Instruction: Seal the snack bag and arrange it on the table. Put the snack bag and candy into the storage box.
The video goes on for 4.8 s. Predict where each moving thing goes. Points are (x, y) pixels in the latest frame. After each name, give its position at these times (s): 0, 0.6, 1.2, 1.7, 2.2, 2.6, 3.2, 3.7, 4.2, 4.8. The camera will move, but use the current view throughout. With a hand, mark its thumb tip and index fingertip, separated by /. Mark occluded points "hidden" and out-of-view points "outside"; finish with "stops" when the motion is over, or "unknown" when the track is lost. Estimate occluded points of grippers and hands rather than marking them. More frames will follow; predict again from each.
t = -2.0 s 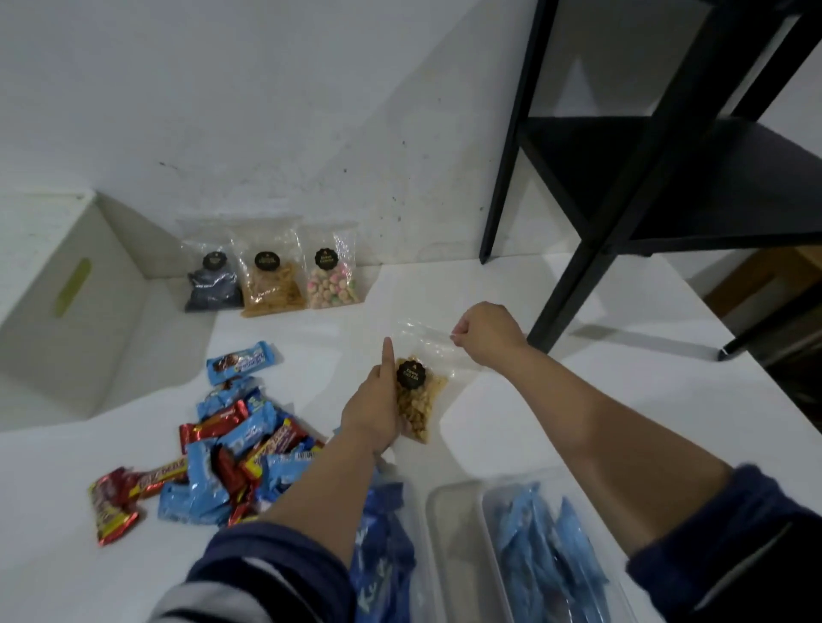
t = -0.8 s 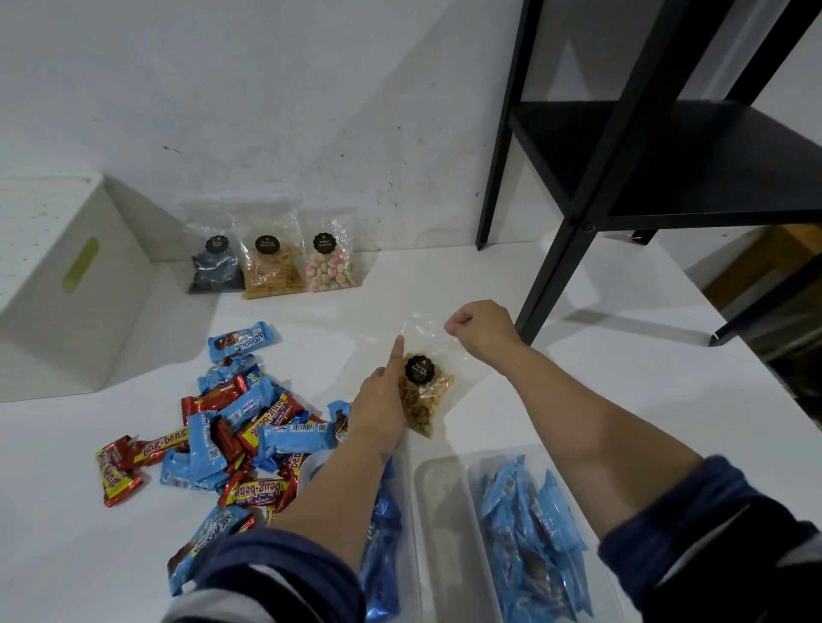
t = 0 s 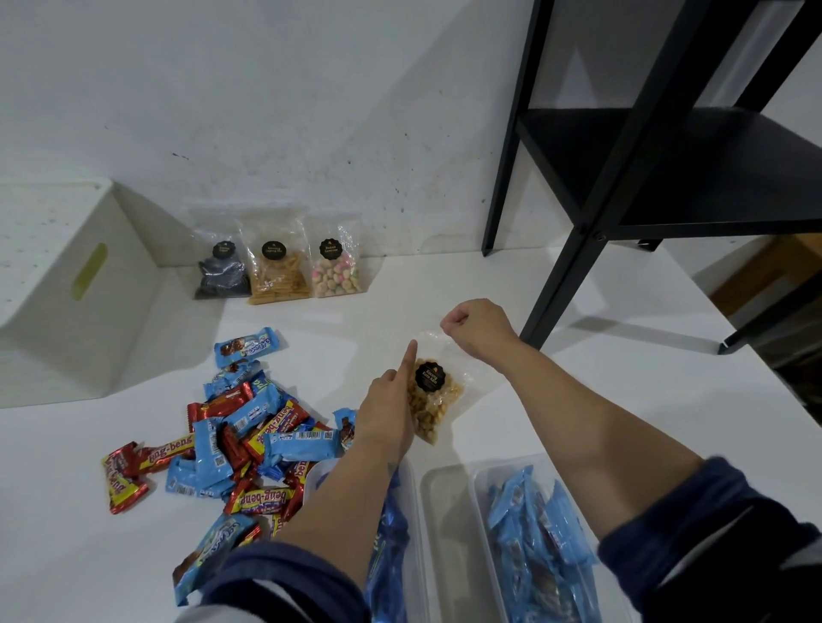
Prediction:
clear bag of nuts: (435, 385) (437, 382) (431, 373) (432, 380) (420, 364) (408, 301) (390, 261) stops
left hand: (404, 409)/(409, 336) (406, 406)/(411, 332) (431, 372)/(407, 327) (425, 325)/(429, 333) (403, 317)/(406, 323) (387, 368)/(354, 327) (391, 385)/(361, 330) (329, 373)/(328, 349) outside outside
right hand: (447, 323)/(443, 325) (445, 313)/(430, 314) (466, 322)/(447, 320) (449, 321)/(440, 329) (444, 372)/(428, 340) (433, 303)/(418, 255) (411, 273)/(405, 236) (356, 330)/(372, 320) outside/(12, 437) outside

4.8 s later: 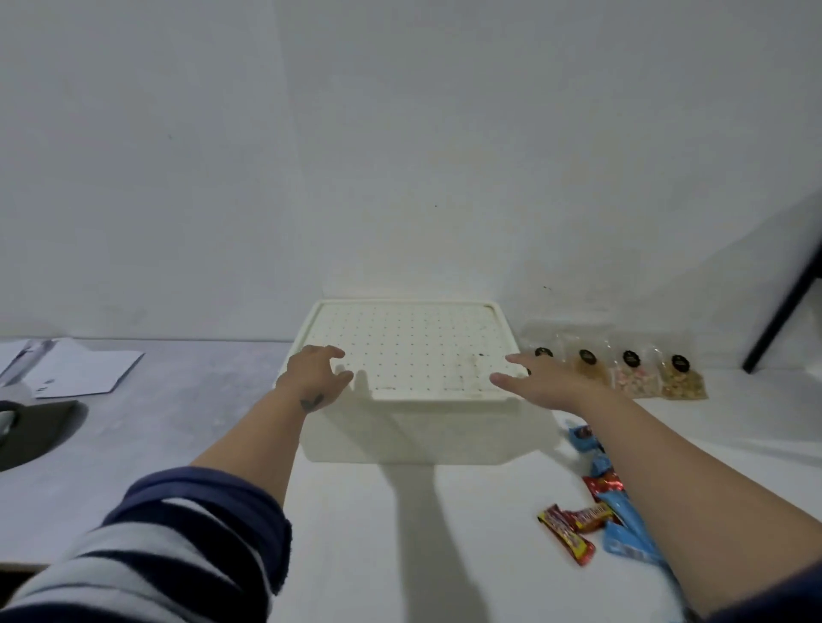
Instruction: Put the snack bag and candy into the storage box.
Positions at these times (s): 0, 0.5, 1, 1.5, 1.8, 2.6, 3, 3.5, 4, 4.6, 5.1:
clear bag of dark cookies: (543, 351) (543, 351) (543, 351) (543, 351) (543, 351) (543, 351) (543, 351) (546, 366) (553, 335) (465, 294) (364, 353)
clear bag of orange snack sticks: (588, 365) (588, 365) (588, 365) (588, 365) (588, 365) (588, 365) (588, 365) (587, 369) (601, 340) (554, 285) (422, 348)
white perforated box lid: (406, 348) (414, 369) (418, 367) (385, 518) (383, 593) (429, 547) stops
left hand: (349, 369)/(341, 350) (351, 339)/(318, 327) (324, 356)/(287, 329) (248, 553)/(212, 495) outside/(228, 557) (441, 514)/(434, 482) (596, 427)/(587, 410) (551, 373)/(532, 344) (555, 340)/(543, 304) (479, 307)/(452, 260) (362, 360)/(351, 320)
right hand: (490, 373)/(504, 354) (464, 339)/(494, 322) (468, 356)/(514, 326) (431, 568)/(489, 505) outside/(483, 564) (542, 550)/(575, 505) (619, 421)/(626, 398) (601, 369)/(597, 340) (616, 338)/(615, 307) (566, 280)/(568, 244) (434, 343)/(434, 315)

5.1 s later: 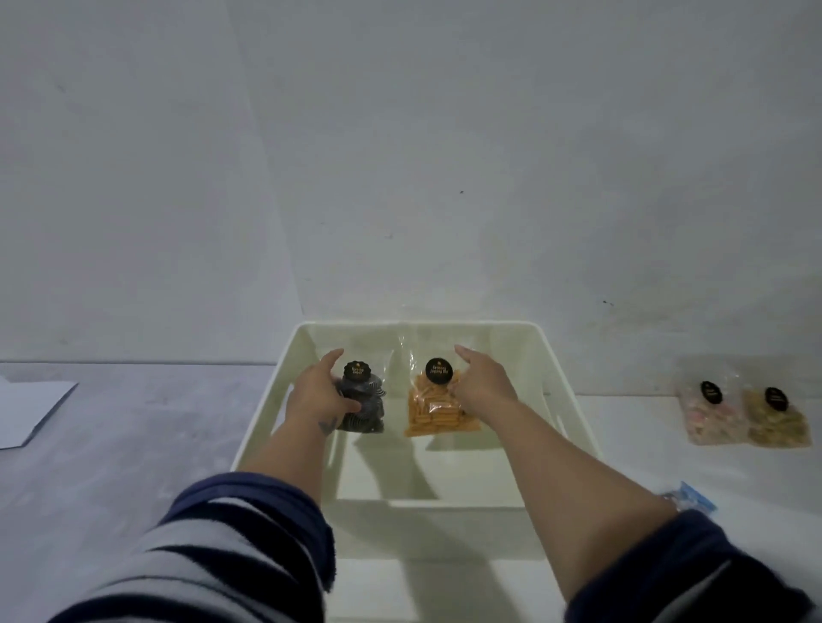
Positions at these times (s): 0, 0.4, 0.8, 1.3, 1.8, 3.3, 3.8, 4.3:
clear bag of nuts: (776, 410) (776, 410) (776, 410) (776, 410) (778, 408) (658, 315) (498, 373) (487, 392)
clear bag of dark cookies: (360, 389) (355, 402) (363, 419) (350, 396) stops
clear bag of orange snack sticks: (439, 392) (403, 407) stops
clear bag of pastel candies: (712, 406) (712, 406) (712, 406) (712, 406) (725, 406) (557, 310) (438, 384) (448, 397)
left hand: (357, 412)/(340, 351) (340, 415)/(336, 364) (370, 389)/(365, 357) (659, 410)/(658, 391) (724, 429)/(717, 409) (553, 345)/(546, 269) (437, 413)/(424, 351) (434, 409)/(438, 364)
right hand: (455, 385)/(454, 343) (424, 407)/(421, 366) (449, 399)/(448, 372) (703, 410)/(685, 390) outside/(808, 413) (701, 322)/(687, 269) (537, 364)/(514, 334) (505, 385)/(501, 362)

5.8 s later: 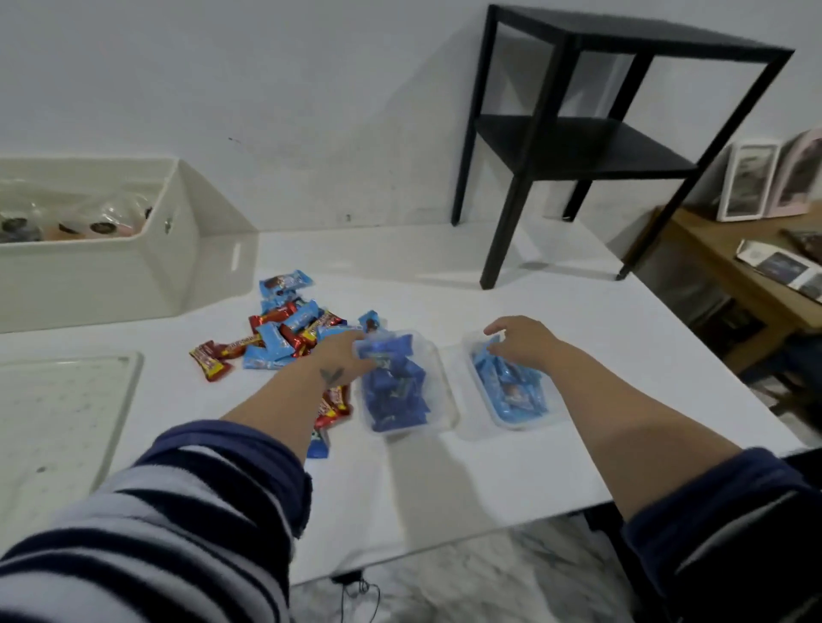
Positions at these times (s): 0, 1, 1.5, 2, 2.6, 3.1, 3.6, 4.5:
clear tub of light blue candy packets: (511, 382) (443, 346) (405, 365) (343, 293) (47, 131) (101, 234) (119, 245) (122, 236)
clear tub of dark blue candy packets: (396, 383) (396, 392) (402, 419) (356, 345) (116, 210) (150, 285) hidden hidden
left hand: (376, 362)/(363, 334) (387, 341)/(376, 342) (399, 356)/(363, 331) (336, 277)/(294, 255) (24, 117)/outside (83, 221)/(78, 213) (117, 242)/(103, 223) (196, 212)/(211, 203)
right hand: (491, 347)/(486, 334) (478, 363)/(474, 330) (425, 354)/(437, 323) (346, 284)/(381, 242) (48, 119)/(105, 83) (99, 227)/(133, 211) (117, 211)/(131, 181) (230, 221)/(231, 220)

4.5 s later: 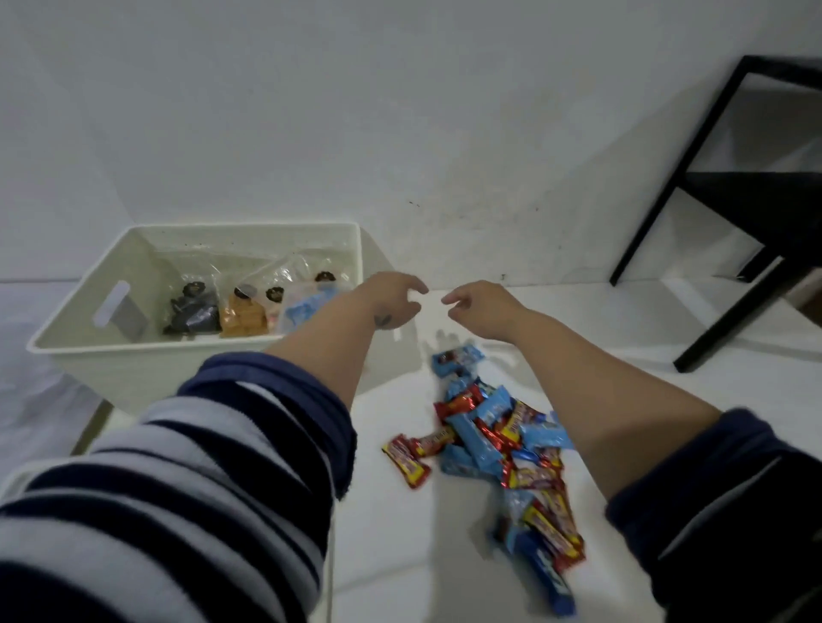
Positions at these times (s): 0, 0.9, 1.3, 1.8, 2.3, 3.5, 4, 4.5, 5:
handful of red and blue wrapped candies: (465, 447) (452, 455) (450, 455) (449, 444) (401, 327) (184, 337) hidden hidden hidden
handful of red and blue wrapped candies: (533, 443) (518, 441) (513, 438) (528, 424) (486, 297) (222, 324) hidden hidden hidden
left hand: (418, 301)/(422, 286) (506, 478)/(464, 415) (479, 452)/(468, 428) (473, 433)/(457, 419) (419, 306)/(400, 293) (202, 270)/(192, 292) (342, 288)/(339, 286) (454, 463)/(450, 443) (445, 482)/(426, 435)
right hand: (451, 311)/(442, 305) (506, 477)/(499, 413) (501, 455)/(495, 409) (525, 443)/(522, 404) (485, 322)/(475, 280) (216, 291)/(235, 283) (364, 312)/(377, 283) (524, 509)/(517, 466) (481, 519)/(492, 461)

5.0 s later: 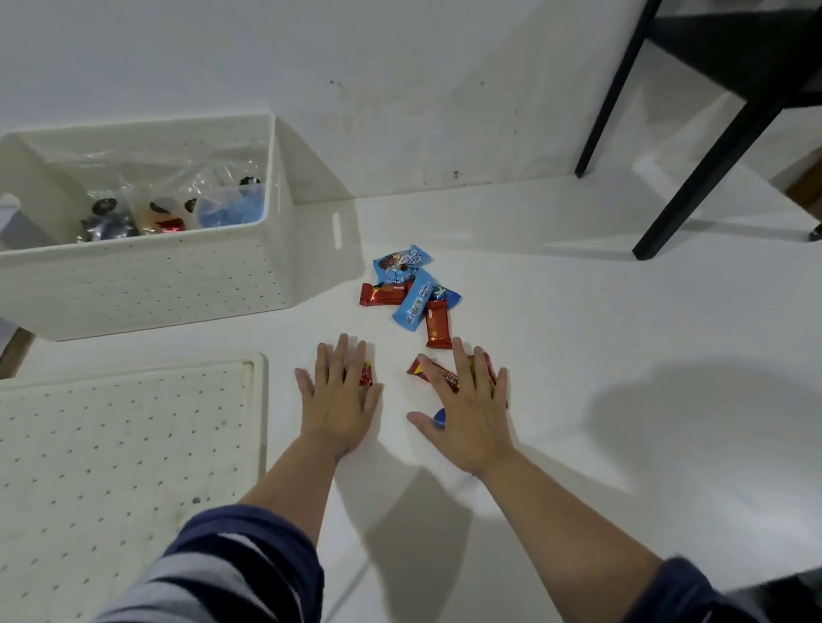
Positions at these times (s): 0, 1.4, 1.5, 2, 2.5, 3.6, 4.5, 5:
white perforated box lid: (116, 469) (116, 469) (116, 469) (116, 469) (116, 469) (116, 469) (116, 469) (198, 445)
handful of red and blue wrapped candies: (393, 275) (370, 317) (367, 322) (367, 357) (347, 344) (23, 196) hidden hidden
handful of red and blue wrapped candies: (452, 375) (434, 325) (436, 328) (444, 344) (444, 307) (108, 173) hidden hidden
left hand: (378, 378)/(359, 336) (387, 336)/(378, 319) (387, 337)/(378, 328) (387, 376)/(377, 364) (374, 359)/(360, 352) outside/(15, 134) outside outside
right hand: (410, 408)/(426, 355) (416, 338)/(429, 312) (419, 343)/(430, 320) (450, 369)/(448, 350) (452, 332)/(451, 315) (27, 161)/(57, 138) (84, 378)/(101, 345) (170, 505)/(243, 434)

